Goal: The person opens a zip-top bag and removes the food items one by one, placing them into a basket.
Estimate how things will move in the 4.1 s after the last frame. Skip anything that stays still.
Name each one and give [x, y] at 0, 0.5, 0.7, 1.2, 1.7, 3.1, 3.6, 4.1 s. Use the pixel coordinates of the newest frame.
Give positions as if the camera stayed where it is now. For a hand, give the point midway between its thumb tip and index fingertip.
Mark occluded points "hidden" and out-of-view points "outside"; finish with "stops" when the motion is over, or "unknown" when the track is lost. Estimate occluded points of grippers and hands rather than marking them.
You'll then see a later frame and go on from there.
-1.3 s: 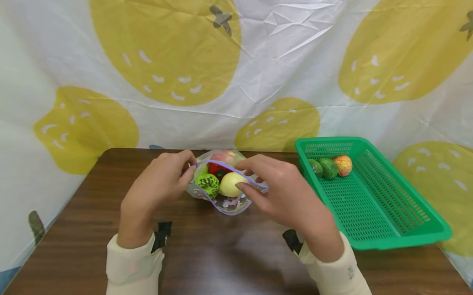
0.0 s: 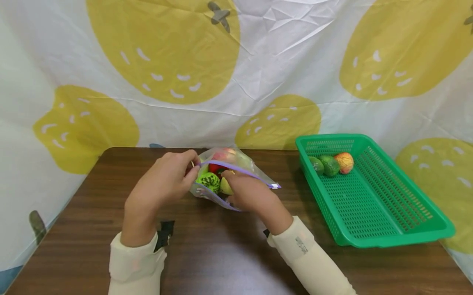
right hand: [224, 186] [221, 178] [221, 175] [221, 172] [225, 180] stops

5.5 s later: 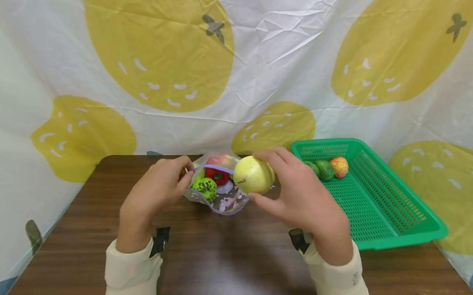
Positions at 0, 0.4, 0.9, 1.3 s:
pale yellow pear: [253, 175] [280, 167] [301, 150] [314, 148]
right hand: [248, 175] [272, 166] [293, 150] [304, 148]

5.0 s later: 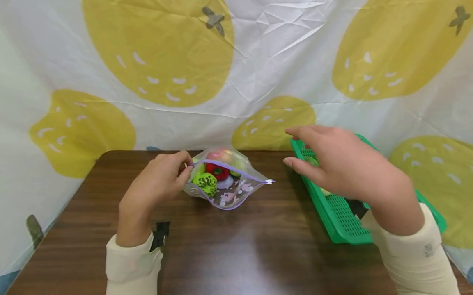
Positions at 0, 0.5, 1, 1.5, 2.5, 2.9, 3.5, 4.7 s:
bumpy green custard apple: [205, 184] [205, 184] [205, 184] [205, 185] [204, 184] [206, 182] [211, 182] [219, 190]
right hand: [282, 148] [239, 182] [210, 191] [203, 184] [201, 181] [201, 180] [208, 182] [215, 190]

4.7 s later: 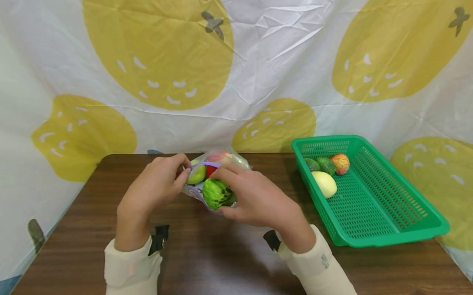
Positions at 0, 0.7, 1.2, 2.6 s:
bumpy green custard apple: [219, 193] [233, 180] [258, 174] [346, 156]
right hand: [214, 192] [226, 179] [248, 178] [328, 155]

